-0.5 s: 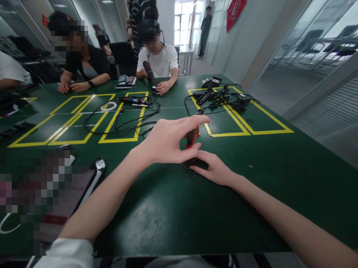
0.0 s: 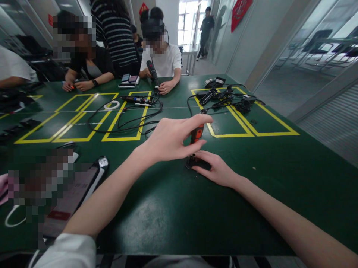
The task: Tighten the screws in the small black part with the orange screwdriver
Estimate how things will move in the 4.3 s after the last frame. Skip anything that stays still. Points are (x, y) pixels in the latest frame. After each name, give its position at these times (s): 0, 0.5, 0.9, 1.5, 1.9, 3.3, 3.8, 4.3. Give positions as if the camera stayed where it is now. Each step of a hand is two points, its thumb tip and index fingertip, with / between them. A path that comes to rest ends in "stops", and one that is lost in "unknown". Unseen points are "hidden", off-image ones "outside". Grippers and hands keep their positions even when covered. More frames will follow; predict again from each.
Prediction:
left hand: (200, 140)/(209, 122) (200, 143)/(210, 124) (198, 144)/(212, 124) (202, 142)/(197, 132) (199, 145)/(199, 140) (204, 137)/(210, 136) stops

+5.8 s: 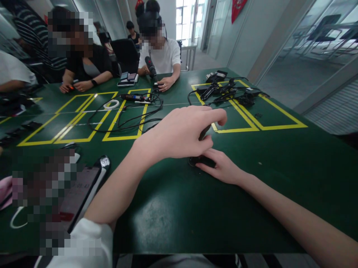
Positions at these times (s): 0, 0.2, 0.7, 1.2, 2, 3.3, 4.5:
black stem part with round metal base: (203, 161) (202, 160) (203, 160) (203, 160) (193, 157) (201, 158) (203, 161)
right hand: (196, 164)/(193, 159) (196, 164)/(192, 158) (197, 164)/(192, 156) (197, 164)/(192, 155) (207, 146)/(201, 147) (195, 163)/(191, 157) (197, 162)/(195, 160)

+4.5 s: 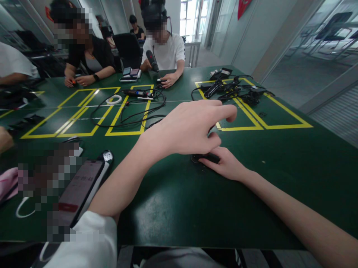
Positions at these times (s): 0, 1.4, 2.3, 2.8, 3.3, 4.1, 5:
left hand: (210, 131)/(226, 127) (211, 128)/(228, 125) (211, 128)/(229, 124) (210, 127)/(227, 123) (209, 128)/(227, 123) (211, 127)/(227, 123) (210, 128)/(233, 121)

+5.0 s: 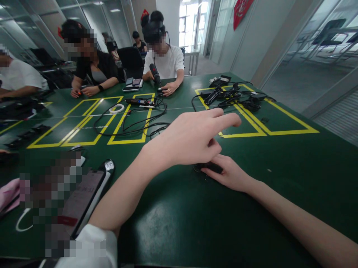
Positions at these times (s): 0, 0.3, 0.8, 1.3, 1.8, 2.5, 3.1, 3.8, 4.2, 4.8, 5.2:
left hand: (211, 138)/(234, 129) (211, 138)/(233, 129) (211, 137)/(233, 129) (209, 139)/(232, 130) (208, 137)/(222, 135) (210, 137)/(226, 133) stops

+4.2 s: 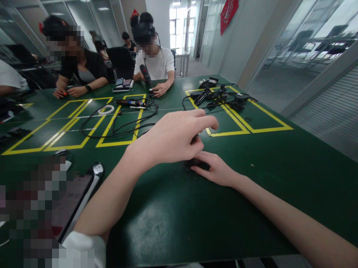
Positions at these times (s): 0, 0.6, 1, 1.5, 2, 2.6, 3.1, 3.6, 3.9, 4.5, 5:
orange-handled screwdriver: (194, 140) (195, 141) (195, 142) (194, 138) (192, 142) (190, 140) (161, 157) (168, 168) stops
black stem part with round metal base: (197, 165) (197, 165) (197, 164) (197, 163) (198, 164) (197, 163) (196, 162) (196, 161) (197, 160) (198, 157) (200, 156)
left hand: (197, 136)/(211, 133) (195, 137)/(210, 132) (197, 137)/(211, 132) (197, 136)/(211, 131) (197, 137)/(211, 133) (196, 135)/(214, 129) (170, 143)/(177, 141) (183, 162)/(189, 154) (187, 162)/(192, 154) (190, 159)/(193, 152) (189, 160)/(194, 154)
right hand: (191, 167)/(187, 161) (191, 167)/(187, 162) (191, 167)/(187, 162) (191, 167)/(186, 161) (192, 167)/(188, 163) (192, 167)/(188, 162) (191, 167)/(187, 161) (190, 167)/(186, 160) (191, 164)/(186, 158) (193, 160)/(186, 154) (192, 162)/(191, 155)

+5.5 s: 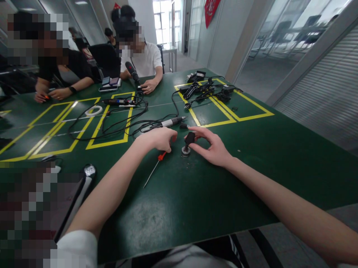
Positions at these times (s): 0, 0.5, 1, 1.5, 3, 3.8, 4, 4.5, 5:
black stem part with round metal base: (186, 149) (186, 149) (185, 144) (185, 144) (308, 137) stops
small black cap: (190, 138) (199, 145) (194, 154) (186, 155) (186, 155) (205, 143) (256, 134) (272, 135) (272, 135)
left hand: (167, 151)/(173, 144) (180, 157)/(184, 148) (183, 152)/(181, 147) (175, 141)/(175, 142) (181, 138)/(179, 142) stops
right hand: (190, 145)/(185, 130) (195, 148)/(191, 146) (190, 153)/(192, 154) (188, 151)/(189, 152) (300, 131)/(319, 122) (205, 147)/(203, 141) (250, 137)/(251, 133) (221, 148)/(217, 145) (187, 171)/(179, 169)

